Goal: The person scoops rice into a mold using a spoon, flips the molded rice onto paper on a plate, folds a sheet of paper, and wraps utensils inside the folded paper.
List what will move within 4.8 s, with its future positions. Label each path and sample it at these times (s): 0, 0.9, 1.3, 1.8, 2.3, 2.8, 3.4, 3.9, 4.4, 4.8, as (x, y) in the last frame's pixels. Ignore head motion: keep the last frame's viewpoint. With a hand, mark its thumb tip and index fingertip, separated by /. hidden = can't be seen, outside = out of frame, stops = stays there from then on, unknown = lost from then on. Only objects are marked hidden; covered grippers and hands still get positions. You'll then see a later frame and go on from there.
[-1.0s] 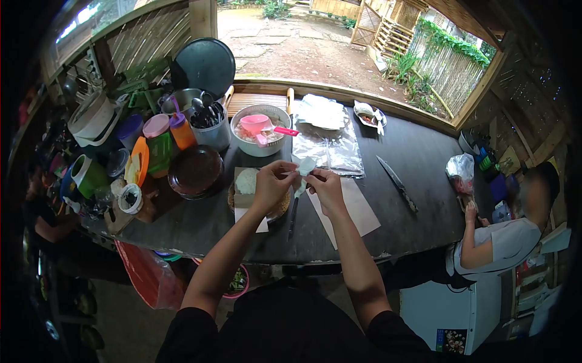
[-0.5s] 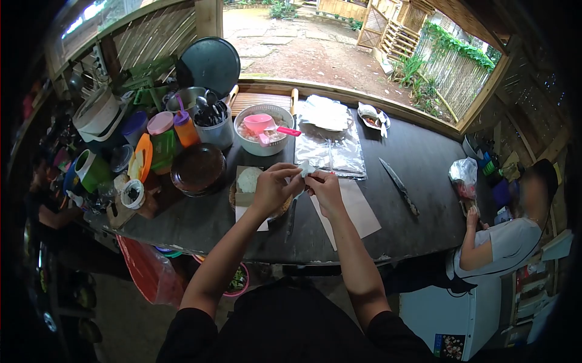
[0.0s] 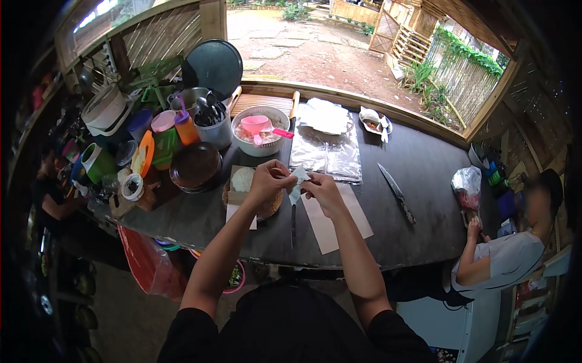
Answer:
utensils wrapped in white paper napkin: (296, 192) (280, 190) (279, 194) (277, 195) (271, 200) (273, 201) (273, 198) stops
left hand: (295, 178)/(289, 177) (281, 172)/(284, 165) (282, 179)/(283, 167) (279, 183)/(273, 170) (268, 190)/(267, 182) (273, 196)/(268, 192) (274, 199)/(270, 189) (272, 200)/(269, 189) (274, 200)/(268, 190) (268, 202)/(261, 192)
right hand: (300, 182)/(298, 181) (293, 170)/(287, 167) (291, 177)/(284, 173) (286, 175)/(284, 176) (275, 185)/(275, 185) (274, 186)/(275, 186) (272, 181)/(273, 180) (272, 184)/(275, 181) (272, 183)/(276, 180) (281, 184)/(284, 182)

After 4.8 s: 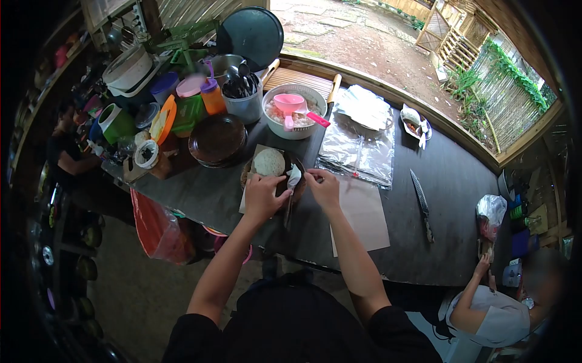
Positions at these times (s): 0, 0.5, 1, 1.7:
left hand: (288, 193)/(283, 181) (239, 269)/(238, 266) (205, 296)/(205, 295) (183, 346)/(183, 343)
right hand: (307, 176)/(310, 173) (311, 263)/(312, 257) (297, 305)/(300, 301) (261, 355)/(267, 354)

